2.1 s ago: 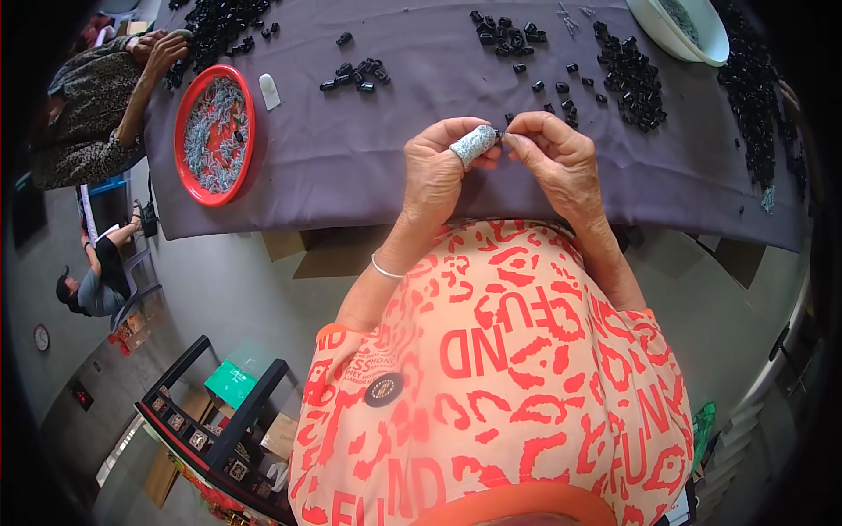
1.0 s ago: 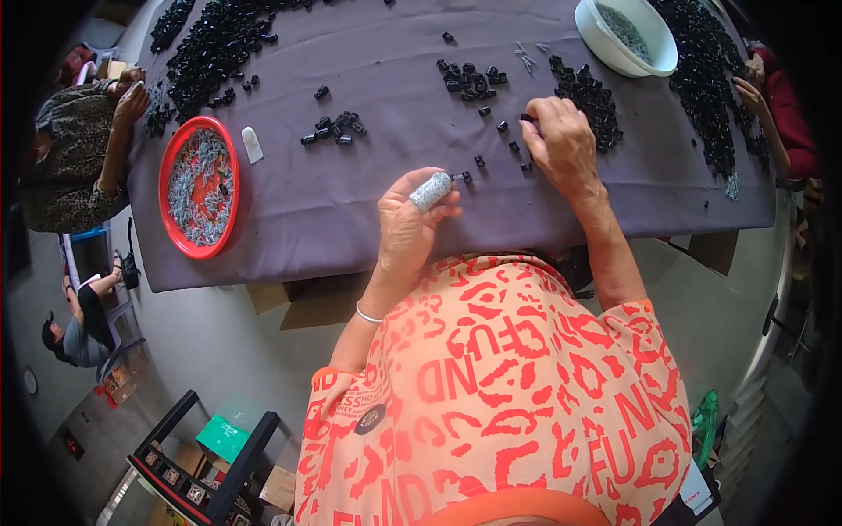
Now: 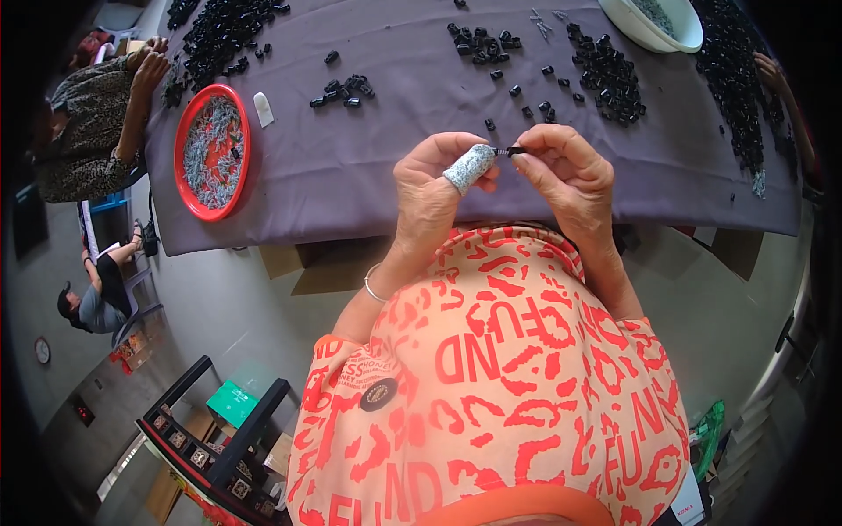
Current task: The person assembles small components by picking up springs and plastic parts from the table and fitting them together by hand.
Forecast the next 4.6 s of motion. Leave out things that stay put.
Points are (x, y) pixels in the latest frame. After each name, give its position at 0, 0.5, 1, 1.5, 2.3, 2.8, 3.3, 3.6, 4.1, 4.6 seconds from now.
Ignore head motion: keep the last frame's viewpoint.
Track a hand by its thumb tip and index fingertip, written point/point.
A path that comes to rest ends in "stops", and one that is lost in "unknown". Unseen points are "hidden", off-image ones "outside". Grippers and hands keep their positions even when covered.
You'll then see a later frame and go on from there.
black plastic cap: (516, 150) (507, 155) (497, 158) (495, 160) (484, 166) hidden hidden hidden hidden hidden
left hand: (481, 156)/(482, 143) (482, 161)/(481, 147) (480, 168)/(477, 154) (483, 171)/(482, 159) (468, 176)/(479, 168) (479, 164)/(482, 163) (480, 168)/(477, 164) (479, 172)/(477, 167) stops
right hand: (521, 161)/(521, 141) (513, 165)/(511, 146) (509, 165)/(504, 149) (507, 166)/(502, 153) (499, 169)/(492, 157) (500, 171)/(492, 150) (496, 171)/(488, 150) stops

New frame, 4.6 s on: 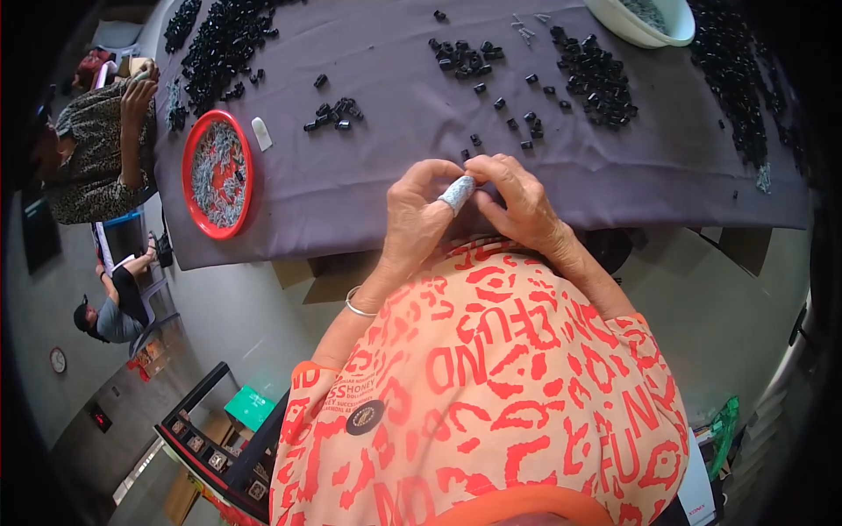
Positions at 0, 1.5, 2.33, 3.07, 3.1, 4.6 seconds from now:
small black plastic plunger: (500, 103) (541, 132) (513, 136) (466, 122) (465, 122) (476, 171)
left hand: (466, 188)/(463, 175) (455, 82)/(454, 67) (505, 136)/(501, 137) (452, 124)/(455, 119) (451, 125)/(454, 120) (468, 180)/(467, 165)
right hand: (483, 188)/(473, 162) (540, 142)/(538, 132) (522, 141)/(516, 121) (536, 57)/(542, 50) (533, 56)/(540, 49) (499, 180)/(498, 171)

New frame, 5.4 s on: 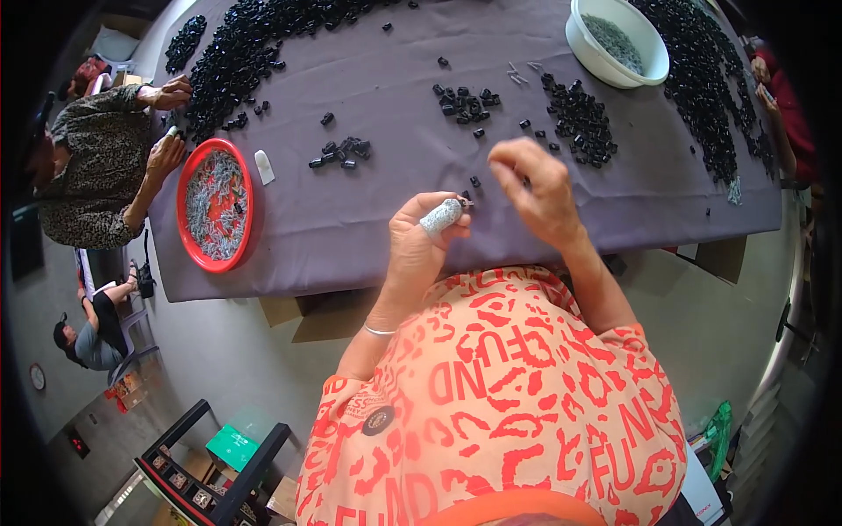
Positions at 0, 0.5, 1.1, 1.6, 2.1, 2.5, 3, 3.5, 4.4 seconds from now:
black plastic cap: (479, 133) (477, 124) (487, 167) (490, 190) (481, 203) (481, 208) (476, 206) (474, 199) (471, 190)
left hand: (446, 206)/(453, 197) (432, 200)/(439, 191) (448, 197)/(450, 186) (446, 200)/(447, 188) (455, 213)/(451, 198) (463, 221)/(459, 207) (462, 222)/(459, 204) (464, 212)/(459, 196) (459, 199)/(458, 187)
right hand: (497, 171)/(493, 159) (482, 132)/(480, 122) (495, 172)/(485, 153) (495, 197)/(490, 179) (488, 213)/(485, 196) (490, 217)/(486, 197) (487, 214)/(481, 198) (483, 206)/(478, 192) (482, 194)/(479, 185)

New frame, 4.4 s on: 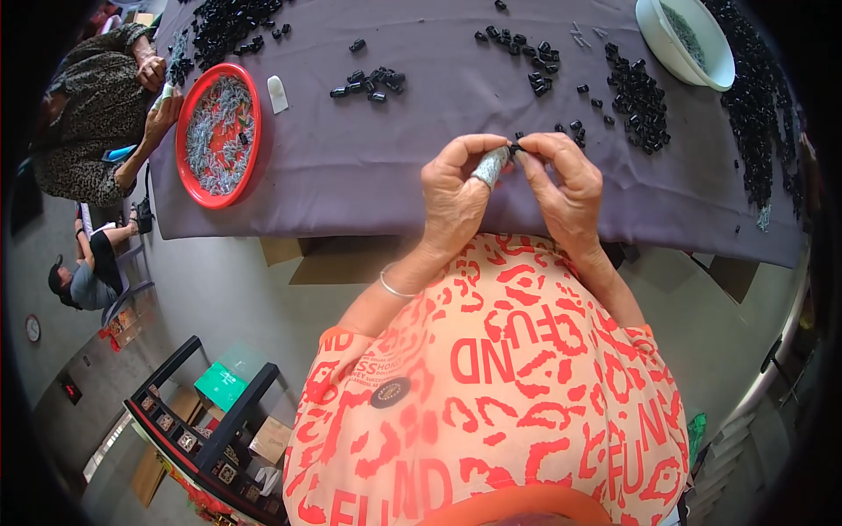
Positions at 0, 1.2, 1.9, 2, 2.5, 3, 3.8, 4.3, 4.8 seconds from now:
black plastic cap: (514, 147) (490, 130) (499, 126) (499, 127) (494, 129) (489, 131) (484, 136) hidden hidden
left hand: (500, 155)/(501, 142) (468, 123)/(474, 124) (466, 139)/(467, 127) (467, 141)/(468, 127) (481, 141)/(478, 131) (476, 146)/(475, 133) (464, 144)/(462, 133) (471, 136)/(470, 138) (475, 132)/(468, 135)
right hand: (525, 154)/(525, 144) (501, 134)/(497, 106) (508, 128)/(507, 97) (510, 129)/(509, 98) (505, 132)/(500, 101) (496, 136)/(487, 119) (494, 139)/(488, 129) (494, 138)/(484, 108) (492, 144)/(486, 115)

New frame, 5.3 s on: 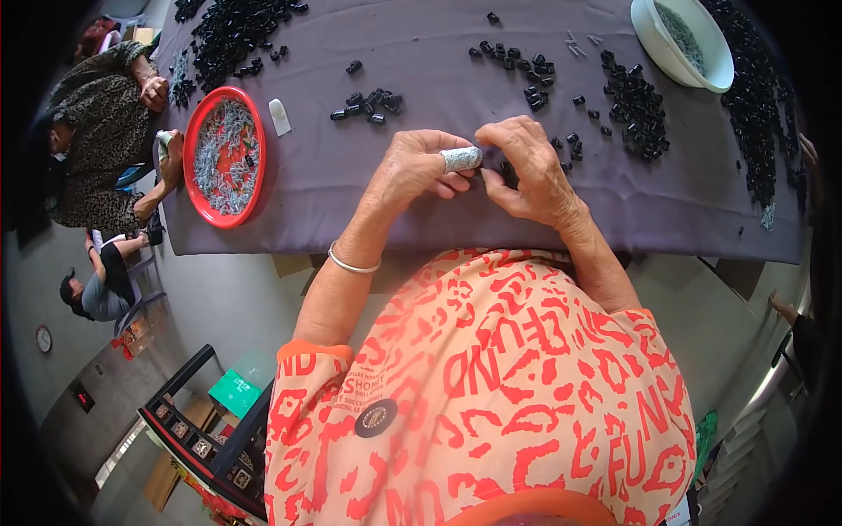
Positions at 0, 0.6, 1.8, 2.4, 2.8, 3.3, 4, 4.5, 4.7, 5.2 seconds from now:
right hand: (493, 167)/(482, 135) (492, 171)/(482, 145) (483, 170)/(480, 155) (487, 165)/(481, 152) (440, 161)/(429, 125) (435, 150)/(417, 133) (426, 152)/(406, 123) (426, 129)/(408, 99) (425, 135)/(411, 96) (442, 121)/(423, 100)

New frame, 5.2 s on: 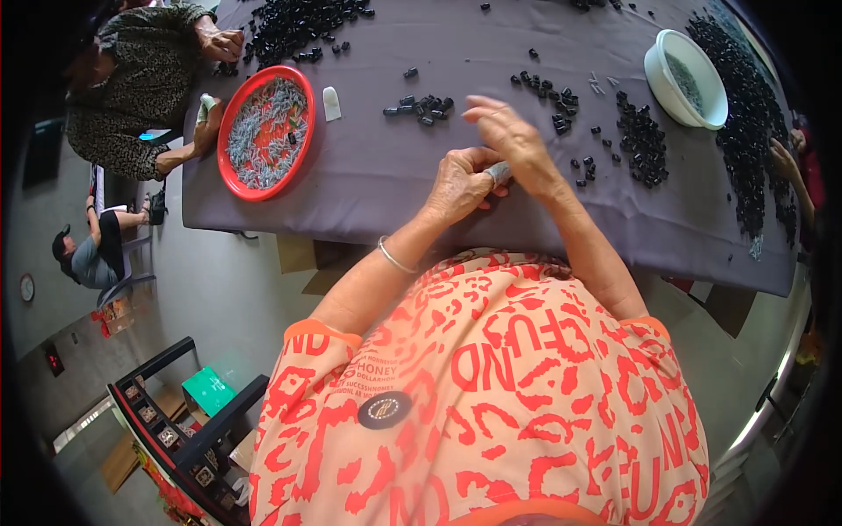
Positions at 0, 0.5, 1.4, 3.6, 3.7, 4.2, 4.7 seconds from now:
black plastic cap: hidden (501, 161) (507, 153) (514, 197) (509, 197) (511, 198) (520, 208)
left hand: (506, 169)/(508, 167) (495, 148)/(497, 150) (485, 150)/(494, 146) (491, 202)/(504, 188) (489, 202)/(501, 187) (492, 205)/(507, 198) (504, 210)/(518, 206)
right hand: (484, 130)/(467, 111) (506, 172)/(509, 153) (513, 159)/(512, 146) (516, 206)/(518, 194) (516, 206)/(516, 193) (517, 211)/(514, 193) (520, 226)/(519, 200)

